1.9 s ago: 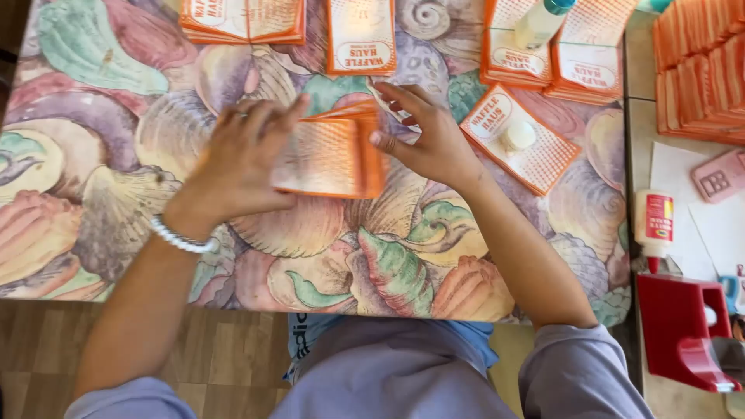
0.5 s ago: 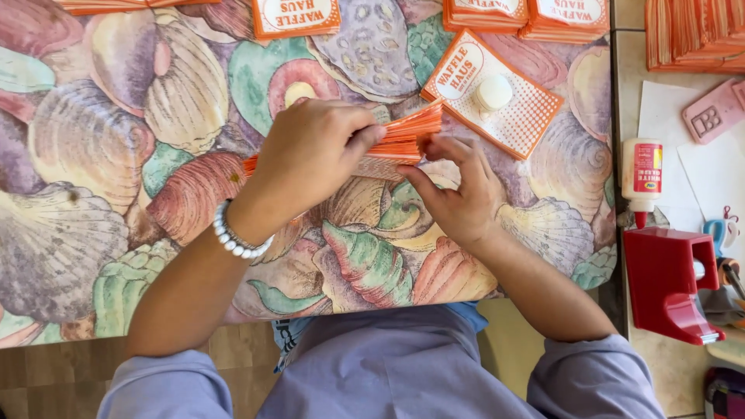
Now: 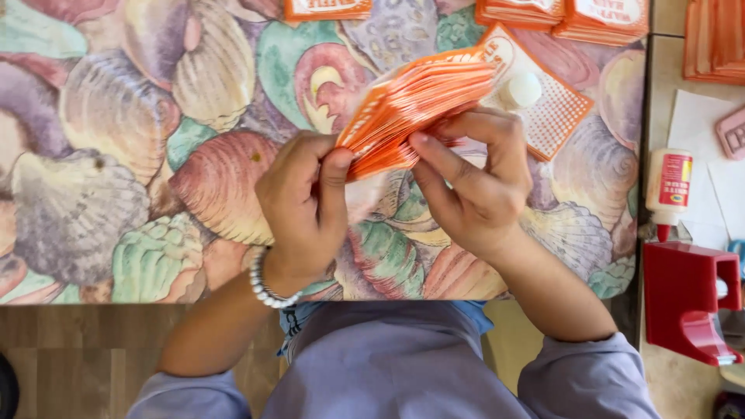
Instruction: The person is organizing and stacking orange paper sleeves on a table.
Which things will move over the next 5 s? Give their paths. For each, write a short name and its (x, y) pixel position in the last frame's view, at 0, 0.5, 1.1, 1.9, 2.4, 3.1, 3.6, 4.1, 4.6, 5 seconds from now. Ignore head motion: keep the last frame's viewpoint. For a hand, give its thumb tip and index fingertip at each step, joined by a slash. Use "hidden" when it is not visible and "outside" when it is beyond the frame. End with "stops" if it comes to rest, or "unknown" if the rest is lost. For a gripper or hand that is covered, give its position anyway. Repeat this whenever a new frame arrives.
rubber-banded bundle of orange sleeves: (410, 111) (376, 145) (380, 155) (381, 169) (381, 176) (386, 163) (316, 164) (153, 130) (143, 137) (143, 137)
loose stack of orange sleeves: hidden hidden hidden hidden hidden hidden (535, 131) (480, 130) (415, 133) (404, 140)
left hand: (341, 152)/(347, 162) (310, 217)/(326, 146) (315, 179)/(354, 157) (311, 171)/(358, 158) (312, 174)/(355, 173) (359, 210)/(352, 190) (307, 140)/(285, 165) (141, 73)/(84, 38) (379, 137)/(376, 104) (381, 161)/(381, 140)
right hand: (418, 149)/(418, 136) (386, 197)/(380, 182) (403, 205)/(415, 190) (412, 213)/(408, 213) (412, 229)/(416, 221) (403, 223)/(398, 229) (589, 136)/(644, 121) (541, 137)/(595, 117) (455, 120)/(498, 66) (383, 165)/(394, 155)

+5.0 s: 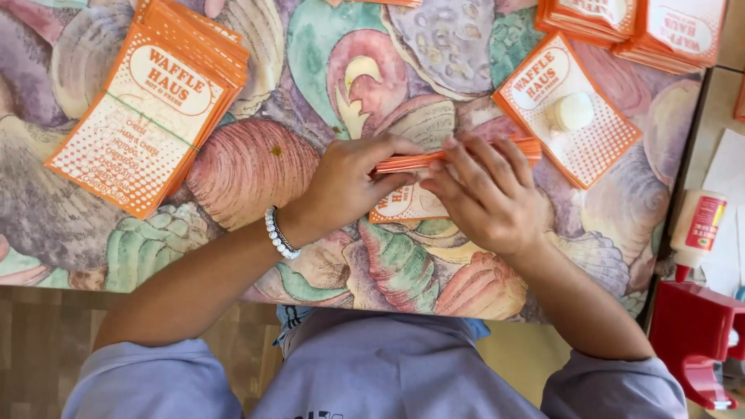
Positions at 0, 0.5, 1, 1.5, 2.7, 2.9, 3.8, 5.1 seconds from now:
loose stack of orange sleeves: (448, 157) (443, 151) (437, 157) (451, 157) (476, 122) (466, 125) (392, 179) (310, 199)
left hand: (419, 176)/(422, 154) (427, 186)/(414, 123) (426, 196)/(421, 118) (419, 176)/(416, 136) (456, 198)/(388, 78) (449, 165)/(406, 99) (391, 191)/(383, 176) (299, 212)/(292, 170)
right hand: (420, 181)/(435, 173) (420, 182)/(442, 151) (414, 194)/(442, 149) (465, 161)/(469, 153) (448, 164)/(453, 155) (447, 160)/(444, 135) (482, 199)/(509, 157) (495, 176)/(506, 173)

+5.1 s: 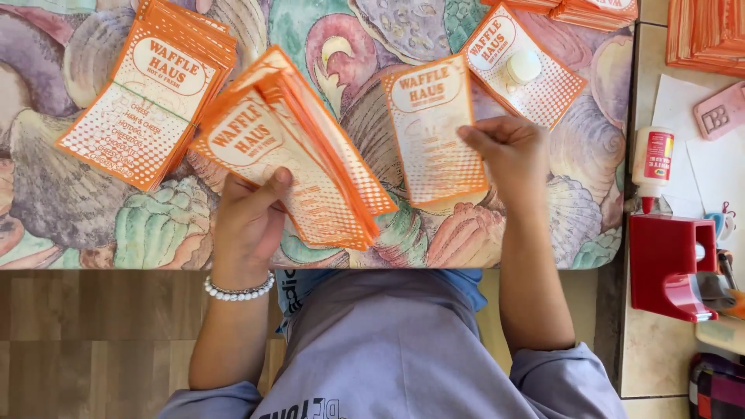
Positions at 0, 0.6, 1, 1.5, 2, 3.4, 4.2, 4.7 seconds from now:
loose stack of orange sleeves: (297, 157) (356, 182) (373, 168) (345, 175) (350, 166) (348, 179) (333, 169) (349, 169)
left hand: (288, 166)/(279, 134) (344, 178)/(345, 177) (350, 182)/(354, 183) (323, 190)/(314, 159) (338, 179)/(334, 161) (337, 186)/(333, 172) (321, 172)/(316, 158) (337, 174)/(335, 170)
right hand: (460, 131)/(469, 127) (455, 144)/(488, 105) (434, 158)/(451, 128) (480, 129)/(507, 99) (422, 175)/(420, 146) (431, 162)/(438, 156) (459, 151)/(470, 135) (448, 164)/(464, 147)

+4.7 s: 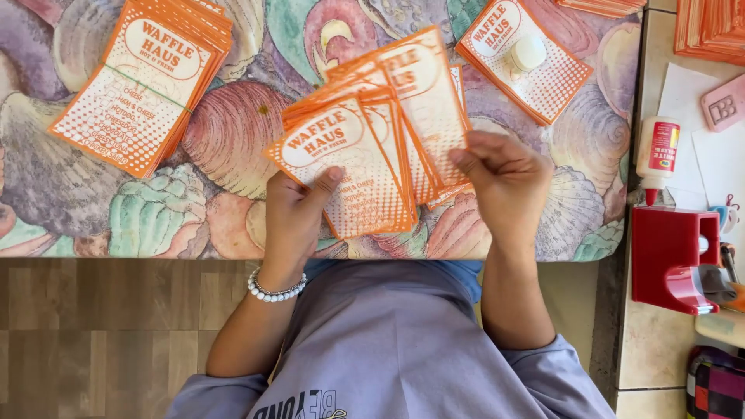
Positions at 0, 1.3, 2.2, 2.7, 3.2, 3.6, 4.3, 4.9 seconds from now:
loose stack of orange sleeves: (349, 157) (354, 158) (363, 160) (360, 157) (359, 165) (331, 173) (349, 160) (364, 156)
left hand: (337, 162)/(335, 158) (341, 158)/(339, 155) (347, 163)/(333, 144) (349, 167)/(335, 149) (344, 169)/(329, 149) (315, 177)/(295, 145) (339, 163)/(328, 146) (350, 161)/(340, 150)
right hand: (450, 153)/(467, 135) (427, 162)/(433, 135) (416, 180)/(435, 151) (429, 173)/(445, 142) (424, 177)/(434, 172) (467, 125)/(479, 153) (453, 131)/(473, 105) (424, 167)/(441, 137)

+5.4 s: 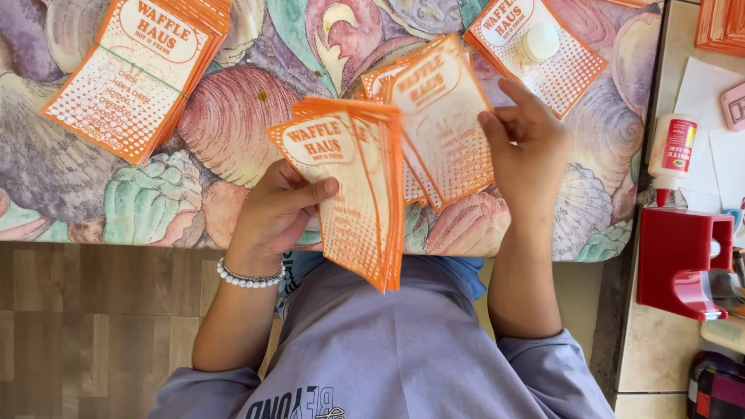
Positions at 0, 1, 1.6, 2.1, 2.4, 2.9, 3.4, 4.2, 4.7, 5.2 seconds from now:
loose stack of orange sleeves: (349, 184) (357, 154) (363, 164) (347, 152) (350, 149) (350, 151) (349, 150) (360, 161) (360, 160) (353, 156)
left hand: (340, 186)/(343, 166) (347, 159)/(342, 144) (350, 165)/(341, 147) (333, 153)/(320, 130) (339, 155)/(328, 138) (343, 153)/(332, 136) (337, 152)/(325, 139) (347, 153)/(333, 138) (352, 157)/(340, 145) (344, 152)/(340, 149)
right hand: (487, 116)/(503, 82) (420, 165)/(425, 125) (431, 167)/(454, 142) (460, 129)/(466, 104) (467, 126)/(480, 98) (405, 167)/(424, 136) (460, 124)/(467, 117) (429, 148)/(424, 155) (419, 148)/(416, 143) (442, 114)/(462, 91)

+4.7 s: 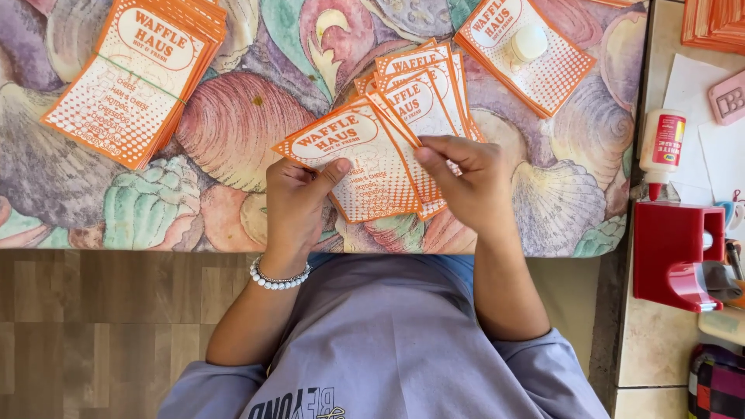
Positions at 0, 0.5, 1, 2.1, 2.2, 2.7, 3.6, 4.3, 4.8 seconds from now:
loose stack of orange sleeves: (359, 161) (352, 157) (378, 142) (410, 100) (411, 97) (420, 93) (403, 75) (412, 153) (413, 152)
left hand: (351, 157)/(339, 146) (343, 153)/(339, 150) (367, 137)/(340, 137) (386, 116)/(359, 70) (379, 116)/(359, 78) (394, 129)/(388, 104) (381, 105)/(376, 95) (364, 187)/(438, 97) (371, 187)/(430, 87)
right hand: (417, 148)/(413, 143) (439, 115)/(457, 92) (458, 106)/(489, 87) (417, 123)/(435, 96) (420, 126)/(430, 107) (407, 125)/(415, 92) (413, 131)/(427, 84) (432, 216)/(433, 101) (421, 156)/(442, 94)

